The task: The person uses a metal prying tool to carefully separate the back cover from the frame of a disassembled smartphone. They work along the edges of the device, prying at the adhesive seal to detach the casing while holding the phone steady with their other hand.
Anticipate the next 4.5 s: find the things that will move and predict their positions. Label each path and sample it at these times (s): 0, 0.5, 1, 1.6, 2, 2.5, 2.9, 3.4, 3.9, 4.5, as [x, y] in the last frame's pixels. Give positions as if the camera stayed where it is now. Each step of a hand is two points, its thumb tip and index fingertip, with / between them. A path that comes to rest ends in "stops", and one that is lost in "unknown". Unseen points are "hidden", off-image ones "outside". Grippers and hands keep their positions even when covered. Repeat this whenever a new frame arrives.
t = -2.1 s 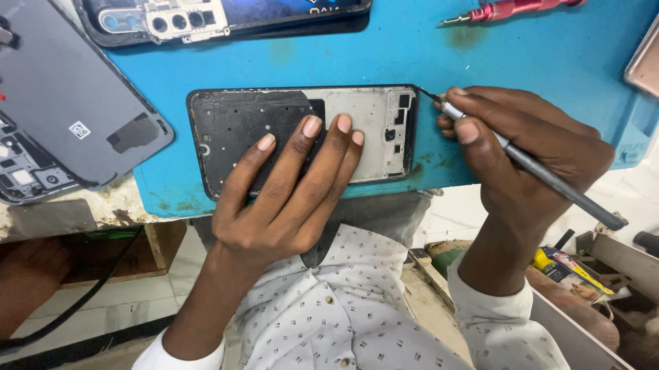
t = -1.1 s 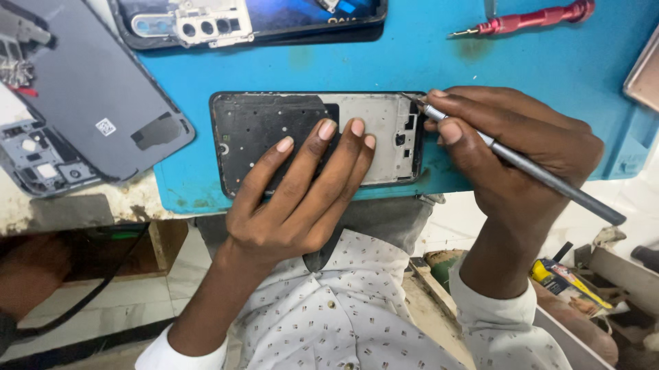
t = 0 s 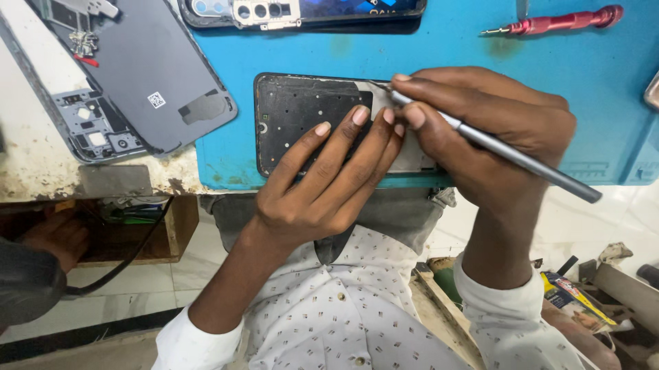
black and silver phone frame: [350, 126] [347, 125] [343, 128] [347, 126] [346, 129] [352, 129] [349, 120] [349, 120] [349, 120] [369, 154]
metal craft knife prying tool: [484, 141] [429, 134] [400, 118] [489, 155] [567, 169] [625, 199] [585, 197] [535, 227] [428, 210] [472, 231]
left hand: [371, 152]/[397, 130] [375, 158]/[387, 139] [374, 160]/[380, 145] [369, 154]/[393, 130] [371, 148]/[396, 133] [379, 146]/[400, 130] [291, 213]/[290, 196] [276, 207]/[272, 198] [374, 168]/[355, 77] [428, 163]/[417, 122]
right hand: [410, 102]/[412, 81] [346, 97]/[335, 73] [310, 102]/[294, 73] [411, 111]/[404, 89] [492, 121]/[498, 94] [613, 149]/[584, 116] [613, 216]/[579, 158] [503, 214]/[504, 188] [422, 197]/[441, 181] [473, 216]/[457, 207]

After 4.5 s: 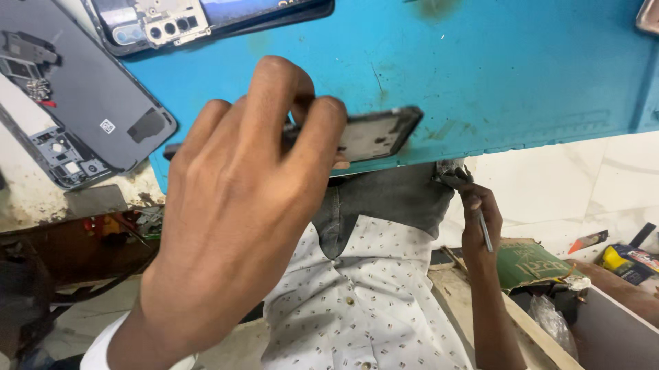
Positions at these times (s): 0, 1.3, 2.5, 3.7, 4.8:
black and silver phone frame: [304, 146] [282, 208] [280, 203] [273, 131] [270, 134]
metal craft knife prying tool: [480, 214] [405, 217] [381, 195] [445, 204] [421, 255]
left hand: [344, 145]/[320, 104] [278, 228]/[221, 202] [280, 230]/[223, 208] [278, 183]/[307, 197] [345, 289]/[310, 220]
right hand: [476, 197]/[461, 189] [386, 193]/[383, 173] [368, 173]/[362, 150] [421, 215]/[427, 185] [443, 255]/[397, 227]

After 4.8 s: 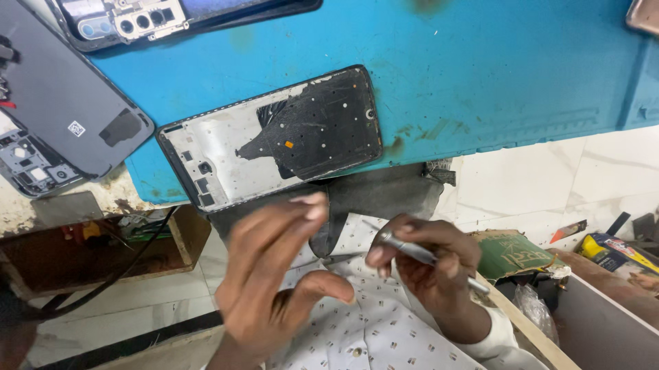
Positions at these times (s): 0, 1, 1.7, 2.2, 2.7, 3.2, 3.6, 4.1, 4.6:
black and silver phone frame: [273, 139] [297, 165] [303, 168] stops
metal craft knife prying tool: [426, 257] [430, 200] [425, 189] [421, 185] [417, 186] [416, 183] [407, 175] [416, 181] [417, 181]
left hand: [353, 295]/[316, 226] [311, 241]/[285, 179] [311, 243]/[285, 188] [308, 234]/[288, 180] [309, 230]/[289, 176] [310, 232]/[290, 178] stops
right hand: [449, 258]/[401, 229] [415, 184]/[413, 167] [405, 173]/[403, 160] [401, 169]/[397, 156] [404, 171]/[397, 158] [393, 165]/[390, 156] [381, 169]/[384, 151] [387, 170]/[387, 152] [397, 161]/[391, 147]

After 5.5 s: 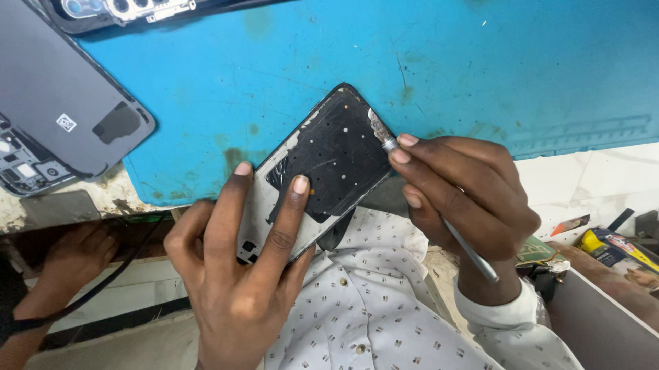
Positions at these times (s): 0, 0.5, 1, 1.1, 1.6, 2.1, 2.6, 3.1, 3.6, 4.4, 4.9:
black and silver phone frame: [313, 181] [311, 180] [312, 181] [313, 181] [311, 179] [311, 180] [315, 207] [318, 232] [308, 156] [321, 153] [318, 154]
metal craft knife prying tool: [432, 197] [424, 192] [439, 196] [445, 201] [475, 206] [461, 206] [538, 180] [553, 191] [499, 211] [521, 206] [512, 207]
left hand: [319, 251]/[301, 189] [315, 250]/[299, 189] [316, 250]/[300, 190] [318, 250]/[300, 190] [317, 250]/[298, 190] [317, 252]/[298, 192] [197, 249]/[188, 223] [294, 258]/[296, 243] [300, 225]/[327, 171] [396, 147]/[418, 99] [400, 123]/[436, 98]
right hand: [401, 176]/[402, 156] [385, 172]/[388, 161] [411, 177]/[414, 158] [420, 174]/[418, 159] [455, 165]/[443, 155] [450, 176]/[435, 160] [577, 184]/[535, 153] [580, 207]/[546, 164] [464, 170]/[474, 153] [490, 176]/[495, 157] [469, 180]/[479, 164]

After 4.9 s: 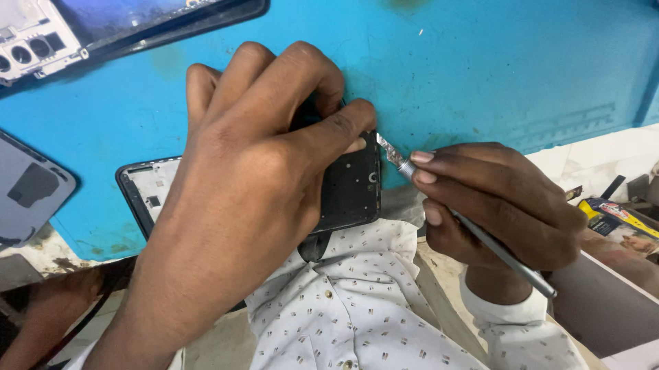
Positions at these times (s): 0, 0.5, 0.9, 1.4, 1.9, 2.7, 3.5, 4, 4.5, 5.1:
black and silver phone frame: [255, 193] [254, 188] [247, 190] [243, 197] [241, 199] [238, 199] [240, 198] [245, 194] [250, 195] [261, 189]
metal craft knife prying tool: [465, 218] [453, 216] [446, 215] [459, 209] [459, 211] [457, 210] [453, 214] [466, 206] [532, 197] [516, 181]
left hand: [338, 149]/[368, 121] [342, 146]/[352, 123] [337, 144]/[352, 116] [330, 136]/[357, 111] [331, 141]/[355, 116] [328, 145]/[353, 117] [328, 151]/[353, 121] [329, 149]/[356, 121] [339, 157]/[360, 128] [340, 161]/[352, 138]
right hand: [422, 194]/[429, 177] [419, 190]/[425, 181] [413, 187]/[417, 182] [417, 182]/[422, 176] [421, 193]/[424, 184] [416, 194]/[417, 186] [413, 180]/[417, 178] [412, 177]/[416, 170] [519, 198]/[503, 166] [491, 170]/[496, 143]

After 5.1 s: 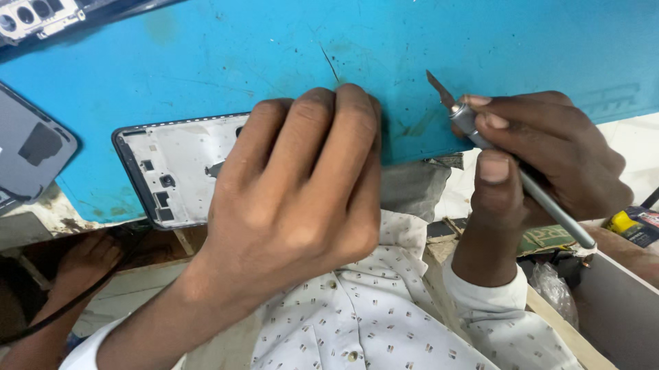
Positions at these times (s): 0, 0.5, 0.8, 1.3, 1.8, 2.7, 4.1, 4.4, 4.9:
metal craft knife prying tool: [511, 162] [503, 161] [506, 159] [499, 159] [494, 155] [506, 164] [453, 127] [449, 129] [456, 114]
left hand: [322, 130]/[334, 106] [314, 127]/[304, 104] [327, 130]/[330, 93] [312, 127]/[333, 103] [313, 126]/[330, 102] [247, 290]/[240, 310] [309, 181]/[327, 160] stops
right hand: [484, 149]/[492, 123] [469, 165]/[495, 130] [464, 170]/[494, 127] [469, 163]/[487, 131] [464, 155]/[478, 129] [523, 177]/[491, 126] [391, 124]/[385, 109] [377, 115]/[384, 99] [396, 97]/[408, 85]

